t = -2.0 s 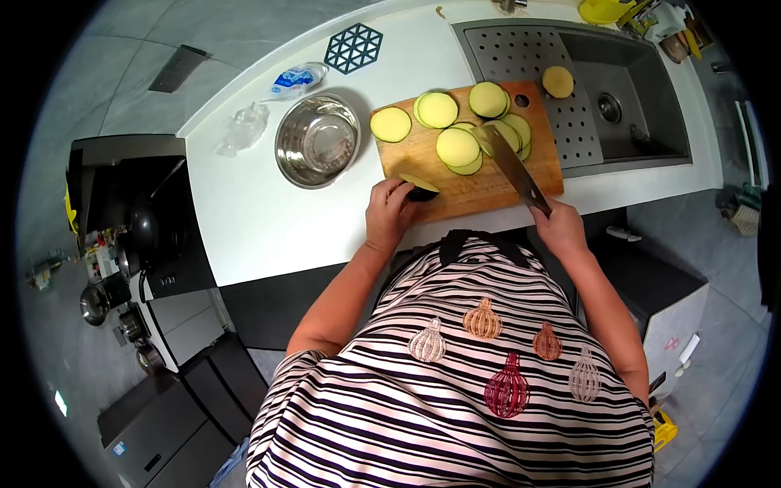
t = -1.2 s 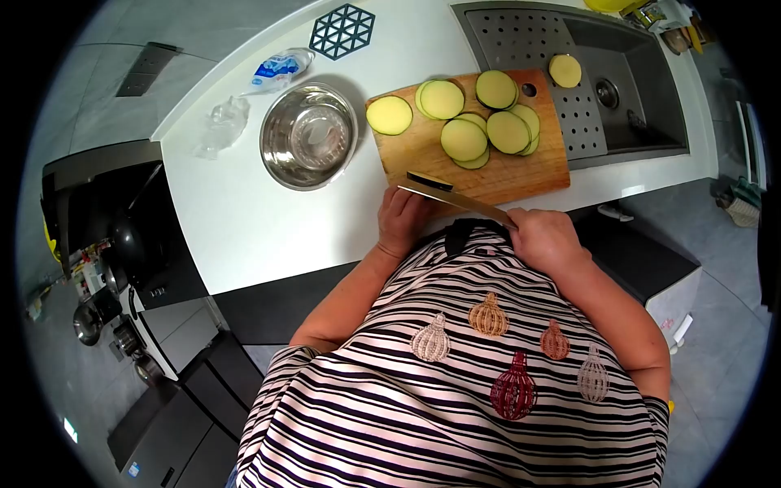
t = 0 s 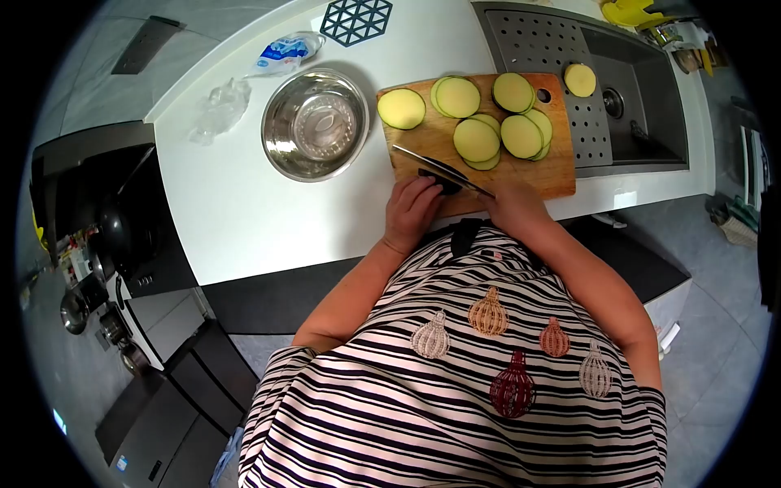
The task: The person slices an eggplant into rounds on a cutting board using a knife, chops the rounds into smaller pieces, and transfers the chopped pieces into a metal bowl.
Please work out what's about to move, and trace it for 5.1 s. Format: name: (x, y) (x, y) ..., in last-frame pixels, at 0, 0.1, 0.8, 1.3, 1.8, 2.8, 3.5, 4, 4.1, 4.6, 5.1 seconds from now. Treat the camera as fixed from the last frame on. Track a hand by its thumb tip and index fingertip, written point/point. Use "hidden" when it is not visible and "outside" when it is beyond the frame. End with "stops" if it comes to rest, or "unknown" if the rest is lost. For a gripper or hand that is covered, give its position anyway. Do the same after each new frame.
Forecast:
steel cleaver with wooden handle: (444, 172) (450, 174) (458, 197) (449, 187) (443, 175) (466, 198) (442, 185) (450, 172) (461, 180) (473, 199) (461, 188)
round eggplant slice: hidden hidden hidden hidden hidden hidden (438, 176) (460, 149) stops
right hand: (482, 198)/(491, 201) (493, 207)/(499, 206) (518, 229)/(519, 226) (503, 219)/(505, 218) (486, 207)/(495, 210) (523, 233)/(532, 234) (497, 219)/(501, 219) (490, 205)/(506, 212) (503, 215)/(518, 220) (519, 231)/(530, 234) (506, 222)/(523, 226)

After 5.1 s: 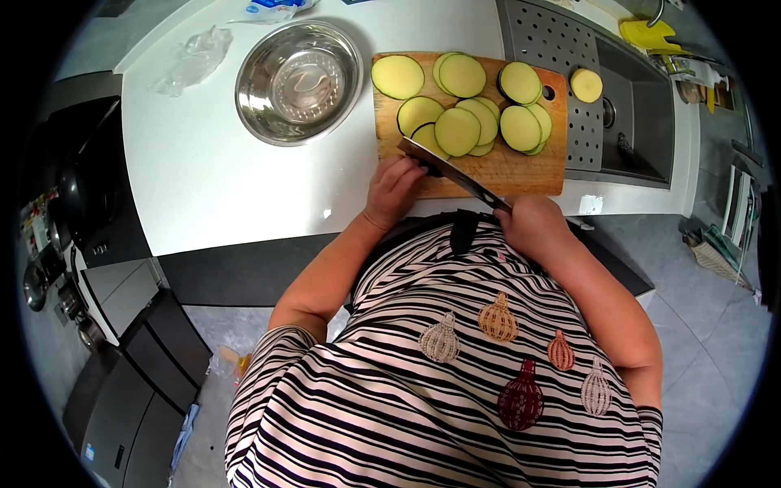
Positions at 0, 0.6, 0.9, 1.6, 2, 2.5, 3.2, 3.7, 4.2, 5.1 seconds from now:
steel cleaver with wooden handle: (453, 173) (418, 161) (429, 155) (478, 167) (471, 168) (420, 198) (421, 198) (416, 193) (475, 172) (494, 332)
dark-skinned eggplant end piece: (428, 167) (434, 175) (428, 173) (427, 167) (400, 179) (412, 189) (414, 184) (416, 183) (461, 241) (533, 344)
small eggplant stem scrap: hidden hidden hidden hidden hidden hidden hidden hidden (410, 178) (482, 255)
left hand: (417, 177)/(424, 168) (417, 181)/(424, 174) (419, 179)/(425, 175) (428, 176)/(417, 151) (385, 169)/(379, 163) (406, 191)/(399, 180) (405, 190)/(400, 180) (405, 185)/(402, 178) (419, 199)/(413, 185) (512, 299)/(513, 294)
right hand: (497, 216)/(513, 222) (466, 198)/(474, 199) (471, 197)/(483, 202) (506, 215)/(516, 215) (504, 214)/(509, 216) (482, 224)/(471, 204) (485, 226)/(482, 216) (480, 226)/(480, 220) (484, 203)/(488, 204) (472, 358)/(470, 356)

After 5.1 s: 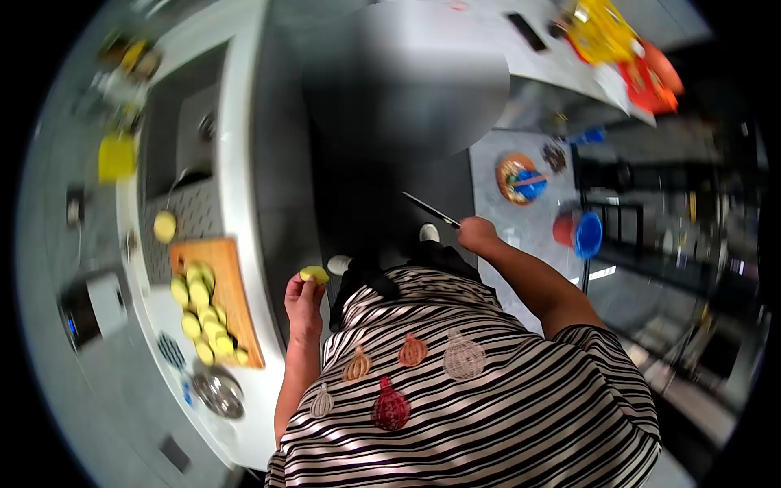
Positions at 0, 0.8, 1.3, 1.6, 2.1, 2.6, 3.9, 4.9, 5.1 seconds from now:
steel cleaver with wooden handle: (432, 210) (514, 281) (522, 265) (510, 204) (312, 197) (218, 287) (241, 369) (248, 368) (250, 369)
dark-skinned eggplant end piece: (242, 356) (242, 356) (242, 356) (242, 356) (202, 413) (196, 416) (217, 422) (226, 421) (225, 421)
small eggplant stem scrap: (314, 274) (541, 213) (590, 188) hidden hidden hidden hidden hidden hidden
left hand: (310, 277)/(310, 272) (588, 219)/(576, 206) (351, 199)/(347, 198) (298, 285)/(306, 287) (254, 363)/(245, 375) (244, 377)/(248, 370) (262, 373)/(249, 372) (262, 377)/(252, 374) unknown
right hand: (468, 236)/(469, 236) (502, 306)/(499, 315) (526, 298)/(526, 300) (524, 217)/(528, 221) (341, 205)/(352, 196) (234, 277)/(232, 273) (242, 348)/(239, 347) (248, 346)/(240, 348) (249, 347)/(241, 349)

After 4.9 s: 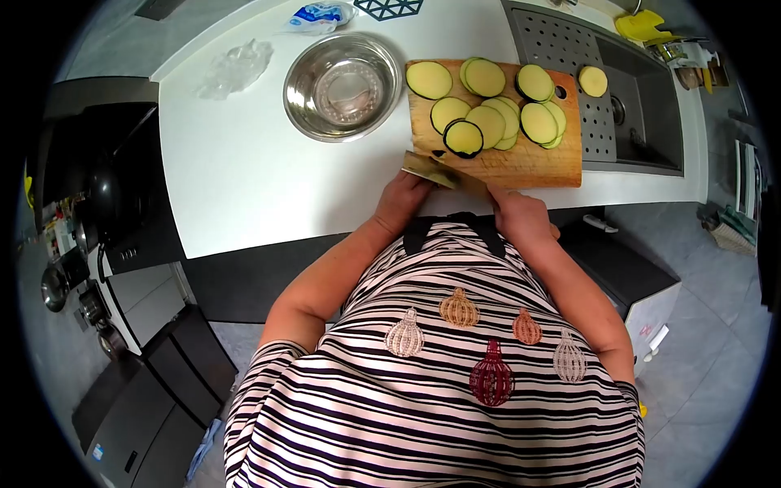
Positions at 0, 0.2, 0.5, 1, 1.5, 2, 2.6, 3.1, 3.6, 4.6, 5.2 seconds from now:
steel cleaver with wooden handle: (448, 174) (451, 182) (442, 173) (441, 174) (443, 178) (441, 182) (438, 182) (437, 183) (437, 181) (464, 207) (496, 212)
bunch of chopped eggplant pieces: hidden hidden hidden hidden hidden hidden hidden hidden (438, 169) (455, 174) (443, 167)
right hand: (499, 205)/(493, 185) (505, 214)/(498, 193) (491, 205)/(488, 194) (492, 208)/(489, 200) (496, 213)/(492, 205) (494, 214)/(490, 207) (486, 212)/(485, 206) (487, 214)/(486, 210) (477, 210)/(481, 209) (517, 232)/(507, 205) (511, 242)/(506, 252)

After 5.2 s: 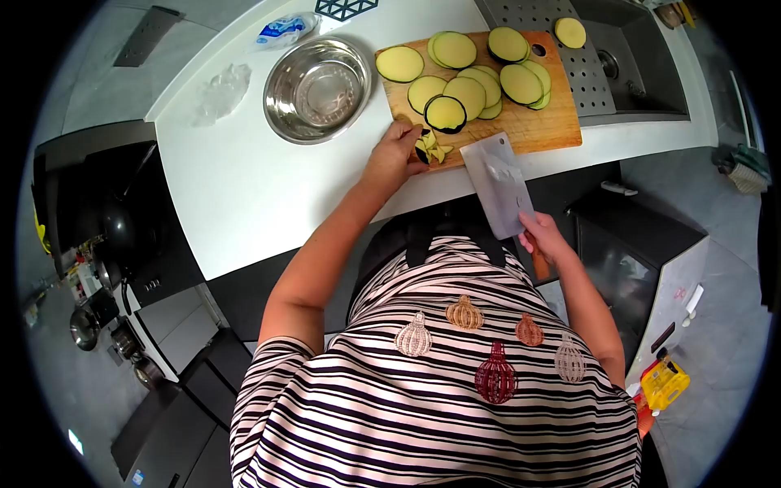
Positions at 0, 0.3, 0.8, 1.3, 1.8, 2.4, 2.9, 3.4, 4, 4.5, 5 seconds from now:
steel cleaver with wooden handle: (498, 185) (471, 182) (454, 169) (408, 129) (525, 148) (522, 148) (524, 146) (525, 146) (524, 147) (480, 150) (457, 144)
round eggplant slice: hidden hidden hidden hidden hidden (449, 120) (432, 97) (416, 77) stops
eggplant slice with thick dark rim: (444, 113) (444, 113) (444, 113) (444, 113) (444, 113) (431, 90) (468, 97) (445, 114) (441, 143) (434, 140) (435, 139)
bunch of chopped eggplant pieces: (431, 148) (442, 156) (417, 143) (309, 82) stops
left hand: (422, 170)/(422, 130) (444, 176)/(436, 143) (422, 165)/(405, 128) (305, 94)/(294, 88) (447, 130)/(442, 90) (442, 107)/(421, 70) (473, 120)/(467, 80) (425, 93)/(409, 55) (443, 164)/(455, 126) (430, 166)/(434, 153) (434, 165)/(436, 152)
right hand: (518, 214)/(516, 226) (486, 210)/(485, 225) (479, 200)/(482, 215) (443, 159)/(448, 169) (546, 195)/(551, 197) (543, 194)/(547, 197) (546, 192)/(547, 192) (547, 194)/(549, 191) (549, 192)/(551, 185) (522, 183)/(518, 170) (506, 167)/(502, 154)

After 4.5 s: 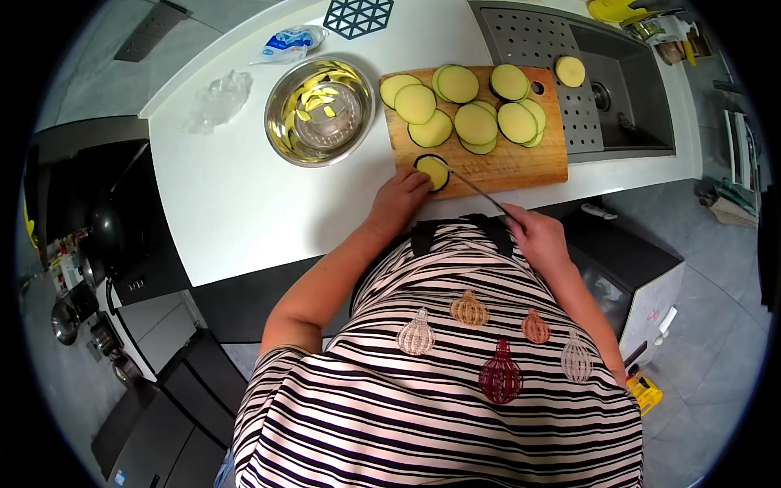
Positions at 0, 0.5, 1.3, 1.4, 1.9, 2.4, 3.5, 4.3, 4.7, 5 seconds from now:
steel cleaver with wooden handle: (473, 187) (452, 179) (444, 179) (440, 176) (441, 189) (473, 187) (495, 206) (493, 194) (481, 194) (470, 183)
left hand: (424, 197)/(429, 186) (428, 196)/(431, 185) (425, 195)/(429, 185) (427, 195)/(430, 184) (419, 198)/(427, 186) (420, 192)/(429, 177) (415, 174)/(415, 167) (423, 196)/(444, 172) (427, 199)/(440, 168) (425, 203)/(436, 174)
right hand: (510, 221)/(506, 209) (496, 205)/(493, 193) (491, 206)/(488, 196) (488, 203)/(488, 198) (489, 216)/(492, 211) (496, 219)/(496, 211) (530, 242)/(530, 230) (518, 236)/(519, 230) (502, 232)/(503, 228) (495, 222)/(497, 219)

